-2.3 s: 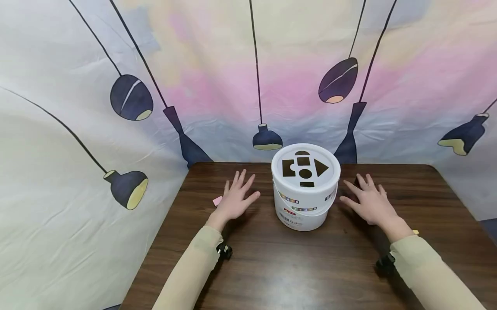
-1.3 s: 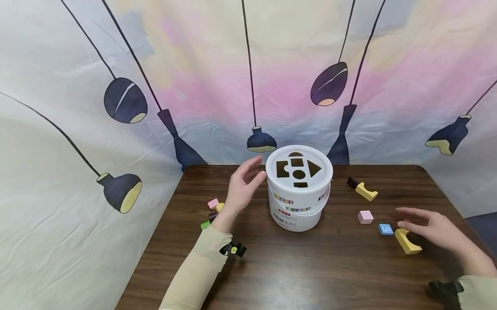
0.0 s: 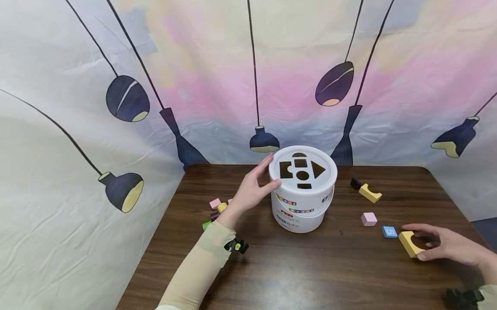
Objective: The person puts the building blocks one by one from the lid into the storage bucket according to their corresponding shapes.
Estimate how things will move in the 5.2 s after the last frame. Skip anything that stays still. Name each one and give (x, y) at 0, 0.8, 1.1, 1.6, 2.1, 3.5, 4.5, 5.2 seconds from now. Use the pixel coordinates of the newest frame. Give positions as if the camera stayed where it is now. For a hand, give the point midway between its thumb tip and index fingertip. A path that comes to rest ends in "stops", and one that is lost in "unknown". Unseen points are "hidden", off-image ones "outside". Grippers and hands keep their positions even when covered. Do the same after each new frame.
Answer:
yellow arch block: (410, 245) (410, 244) (410, 240) (406, 217) (383, 191) (304, 162) (286, 166) (286, 168)
right hand: (406, 240) (406, 240) (406, 237) (403, 214) (383, 190) (301, 161) (278, 167) (280, 168)

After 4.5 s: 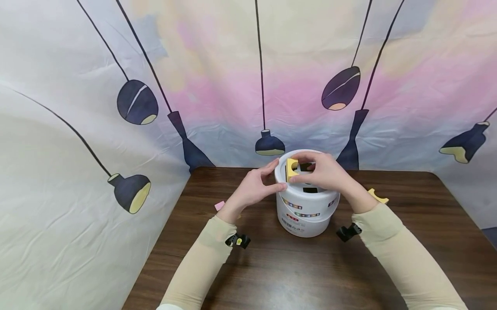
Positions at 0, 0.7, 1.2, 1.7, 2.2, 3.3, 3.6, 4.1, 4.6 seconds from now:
right hand: (284, 170) (286, 171) (290, 165) (334, 158) (367, 179) (387, 219) (393, 226) (393, 231) (392, 235)

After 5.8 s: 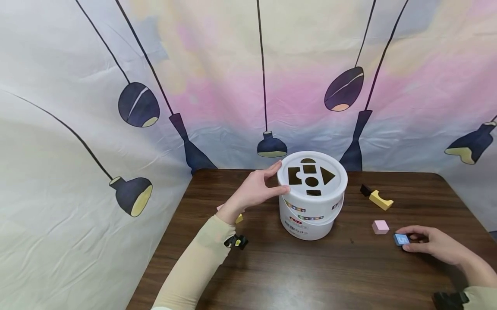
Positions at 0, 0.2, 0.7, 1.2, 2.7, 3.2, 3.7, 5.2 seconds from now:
flat blue square block: (401, 239) (401, 240) (400, 236) (405, 230) (397, 209) (383, 204) (372, 196) (323, 180)
right hand: (396, 238) (395, 237) (395, 234) (400, 230) (393, 210) (381, 203) (370, 195) (321, 180)

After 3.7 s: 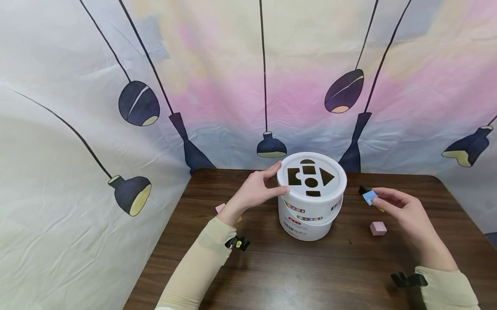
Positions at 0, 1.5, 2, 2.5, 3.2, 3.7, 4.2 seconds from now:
flat blue square block: (370, 197) (323, 181) (317, 185) (315, 187) (314, 191) hidden hidden
right hand: (369, 196) (320, 180) (314, 183) (311, 186) stops

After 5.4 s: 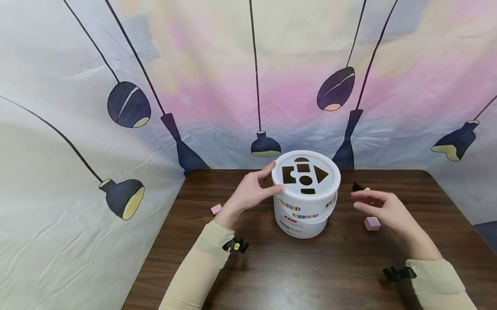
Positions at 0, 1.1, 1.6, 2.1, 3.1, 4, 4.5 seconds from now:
pink cube block: (372, 224) (372, 223) (373, 223) (373, 223) (373, 215) (368, 177) (349, 170)
right hand: (348, 201) (366, 222) (367, 224) (367, 225) (368, 216) (363, 177) (343, 169)

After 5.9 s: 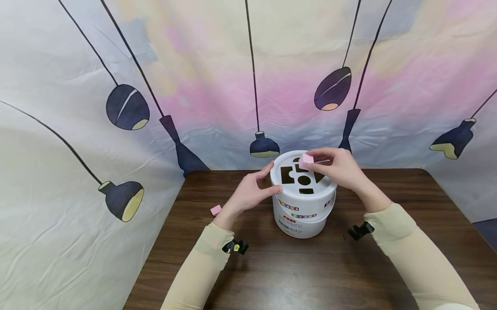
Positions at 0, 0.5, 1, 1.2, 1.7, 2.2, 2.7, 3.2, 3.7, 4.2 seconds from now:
right hand: (301, 160) (298, 164) (297, 164) (297, 164) (299, 166) (299, 166) (306, 162) (335, 163) (355, 176) (362, 187)

